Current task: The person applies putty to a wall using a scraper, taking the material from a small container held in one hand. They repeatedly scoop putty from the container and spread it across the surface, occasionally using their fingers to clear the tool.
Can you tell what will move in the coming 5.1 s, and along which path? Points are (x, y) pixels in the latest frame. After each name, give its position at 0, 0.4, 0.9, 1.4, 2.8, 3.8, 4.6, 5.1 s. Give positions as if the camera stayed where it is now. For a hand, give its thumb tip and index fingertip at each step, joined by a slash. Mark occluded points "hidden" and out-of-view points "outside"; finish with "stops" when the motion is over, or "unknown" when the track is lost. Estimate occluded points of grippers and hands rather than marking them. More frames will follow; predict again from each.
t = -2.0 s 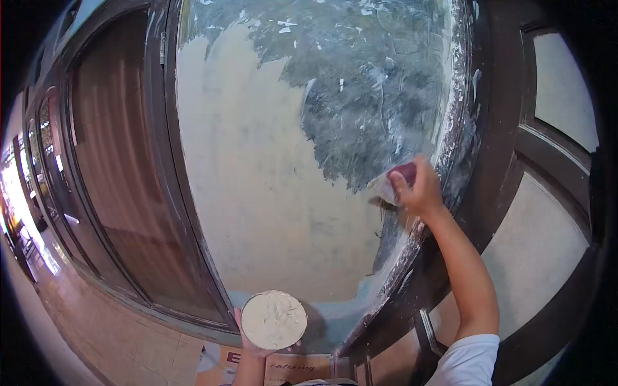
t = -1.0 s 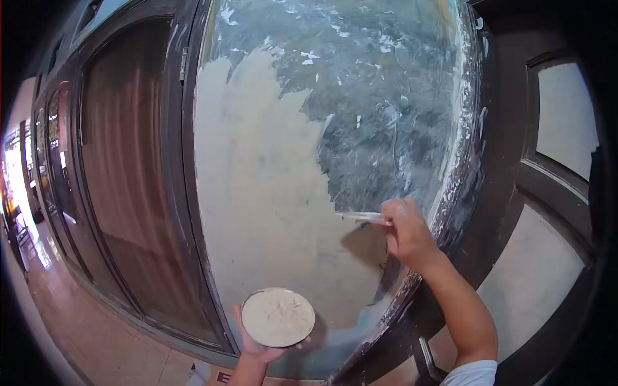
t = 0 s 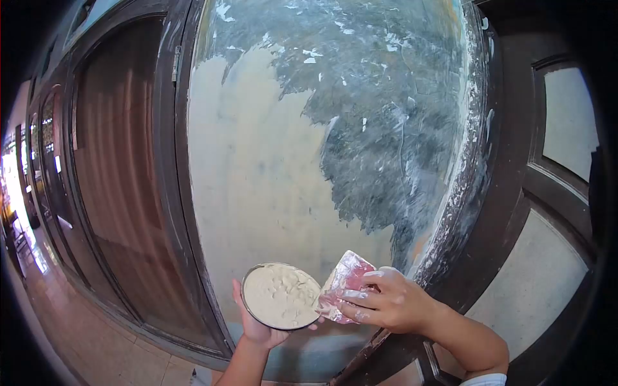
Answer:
round container of putty: (282, 296) (285, 297) (284, 299) (286, 301) (240, 304) (206, 297) (203, 298) (195, 303)
red putty scraper: (346, 287) (346, 290) (341, 295) (340, 299) (352, 159) (345, 161) (339, 188) (341, 172)
left hand: (228, 280)/(292, 268) (236, 281)/(293, 272) (239, 283)/(291, 274) (241, 284)/(293, 274) (187, 297)/(243, 272) (159, 289)/(207, 266) (158, 291)/(204, 268) (153, 298)/(194, 275)
right hand: (360, 311)/(341, 308) (362, 314)/(343, 309) (358, 321)/(337, 317) (356, 318)/(335, 318) (346, 154)/(364, 132) (337, 155)/(358, 135) (331, 184)/(351, 164) (329, 178)/(348, 157)

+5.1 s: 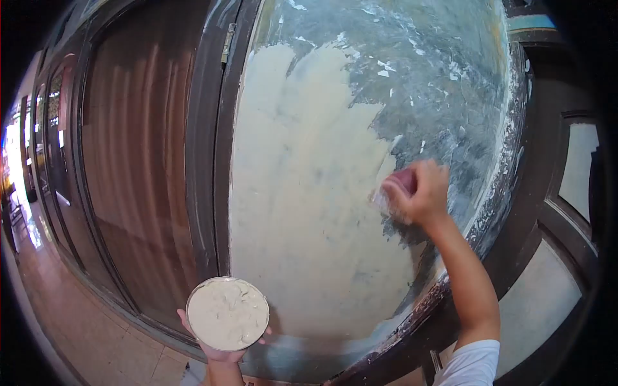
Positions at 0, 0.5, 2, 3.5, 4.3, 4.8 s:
round container of putty: (228, 314) (233, 314) (231, 324) (229, 321) (228, 325) (226, 328)
red putty scraper: (395, 189) (418, 163) (386, 212) (447, 158) (445, 152) (421, 176)
left hand: (177, 308)/(227, 283) (179, 309)/(234, 283) (179, 317)/(232, 292) (177, 315)/(231, 293) (177, 320)/(229, 297) (177, 323)/(227, 300)
right hand: (383, 194)/(403, 176) (417, 144)/(436, 145) (379, 206)/(401, 194) (444, 143)/(453, 151) (441, 137)/(450, 146) (421, 156)/(437, 157)

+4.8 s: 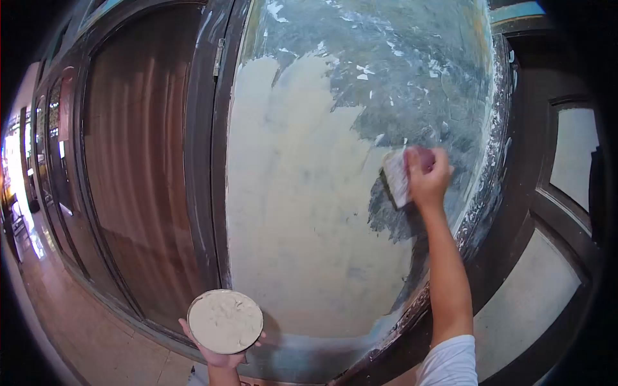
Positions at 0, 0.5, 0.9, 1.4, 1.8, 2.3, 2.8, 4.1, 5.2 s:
round container of putty: (225, 322) (227, 326) (228, 327) (229, 329) (230, 335) (225, 339) (230, 338) (235, 343) (308, 353)
red putty scraper: (406, 173) (380, 208) (380, 211) (394, 193) (402, 193) (400, 195) (357, 238) (425, 179) (349, 343)
left hand: (179, 318)/(226, 296) (180, 320)/(227, 299) (180, 320)/(231, 301) (177, 324)/(228, 300) (179, 326)/(233, 306) (172, 334)/(225, 311) (178, 332)/(234, 313) (181, 337)/(233, 315) (268, 333)/(317, 329)
right hand: (404, 153)/(421, 153) (386, 188)/(403, 183) (384, 192)/(406, 187) (385, 183)/(405, 177) (398, 177)/(416, 178) (399, 179)/(415, 179) (359, 224)/(378, 217) (415, 169)/(430, 172) (347, 328)/(348, 331)

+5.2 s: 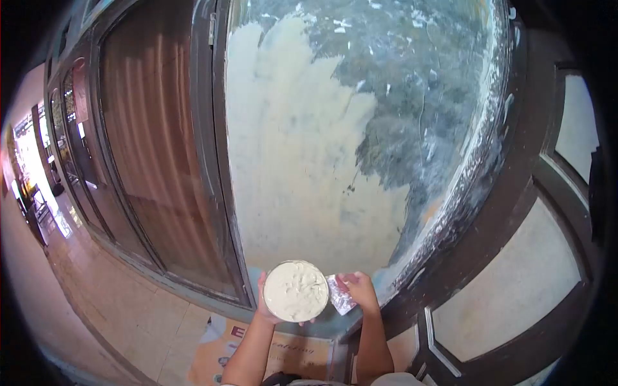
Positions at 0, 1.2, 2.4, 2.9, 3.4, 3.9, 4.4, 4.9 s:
round container of putty: (295, 291) (263, 293) (281, 295) (282, 298) (262, 316) (241, 317) (238, 312) (241, 309)
red putty scraper: (343, 291) (326, 297) (303, 303) (300, 303) (297, 304) (370, 199) (370, 182) (381, 171)
left hand: (260, 269)/(306, 269) (230, 271)/(276, 277) (254, 270)/(300, 285) (255, 274)/(299, 288) (229, 299)/(271, 299) (205, 304)/(249, 298) (202, 299)/(245, 293) (204, 298)/(243, 288)
right hand: (342, 275)/(344, 279) (331, 303)/(330, 296) (318, 318)/(303, 307) (314, 318)/(299, 308) (307, 314)/(303, 307) (374, 194)/(387, 182) (369, 183)/(382, 166) (375, 173)/(389, 161)

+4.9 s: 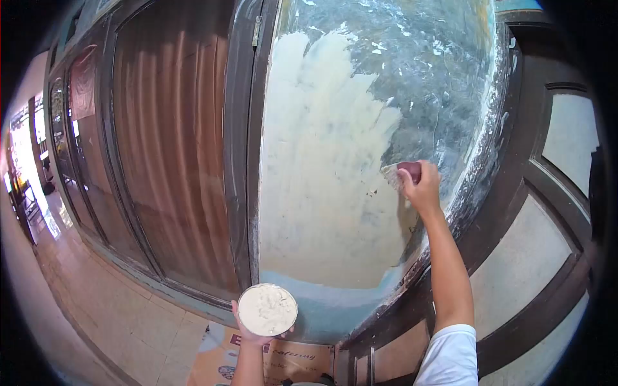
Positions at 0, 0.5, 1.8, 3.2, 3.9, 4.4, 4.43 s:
round container of putty: (267, 310) (270, 309) (273, 308) (276, 302) (278, 303) stops
red putty scraper: (402, 175) (386, 194) (382, 195) (415, 182) (422, 176) (394, 200) (387, 207)
left hand: (227, 301)/(269, 289) (232, 300)/(272, 290) (237, 299)/(277, 290) (239, 294)/(277, 283) (240, 295)/(280, 283) stops
right hand: (397, 176)/(408, 167) (386, 192)/(398, 176) (376, 200)/(388, 186) (417, 173)/(427, 174) (413, 174)/(425, 172) (395, 194)/(407, 188) (395, 191)/(407, 186)

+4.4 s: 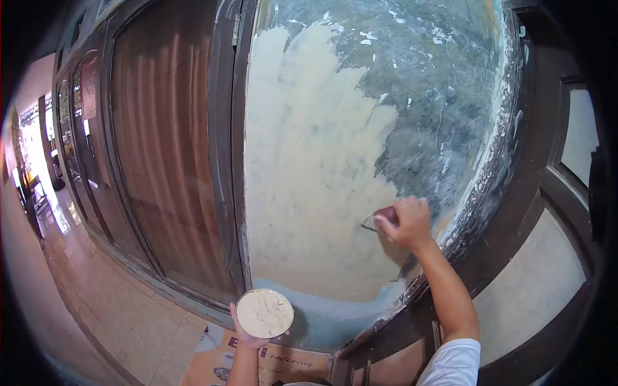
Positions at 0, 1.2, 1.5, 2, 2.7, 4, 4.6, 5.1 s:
round container of putty: (265, 314) (273, 313) (275, 313) (275, 312) (269, 317) (301, 323) (288, 317) (285, 308)
red putty scraper: (380, 219) (424, 157) (395, 183) (421, 159) (424, 156) (362, 317) (362, 321) (344, 317)
left hand: (227, 303)/(269, 294) (235, 303)/(276, 294) (238, 301)/(279, 293) (238, 302)/(278, 292) (233, 304)/(271, 294) (271, 297)/(318, 304) (251, 292)/(302, 299) (246, 287)/(299, 289)
right hand: (390, 202)/(405, 196) (416, 157)/(432, 156) (387, 181)/(404, 173) (414, 155)/(426, 157) (426, 145)/(443, 147) (368, 304)/(360, 306) (369, 316)/(366, 313) (354, 323)/(352, 314)

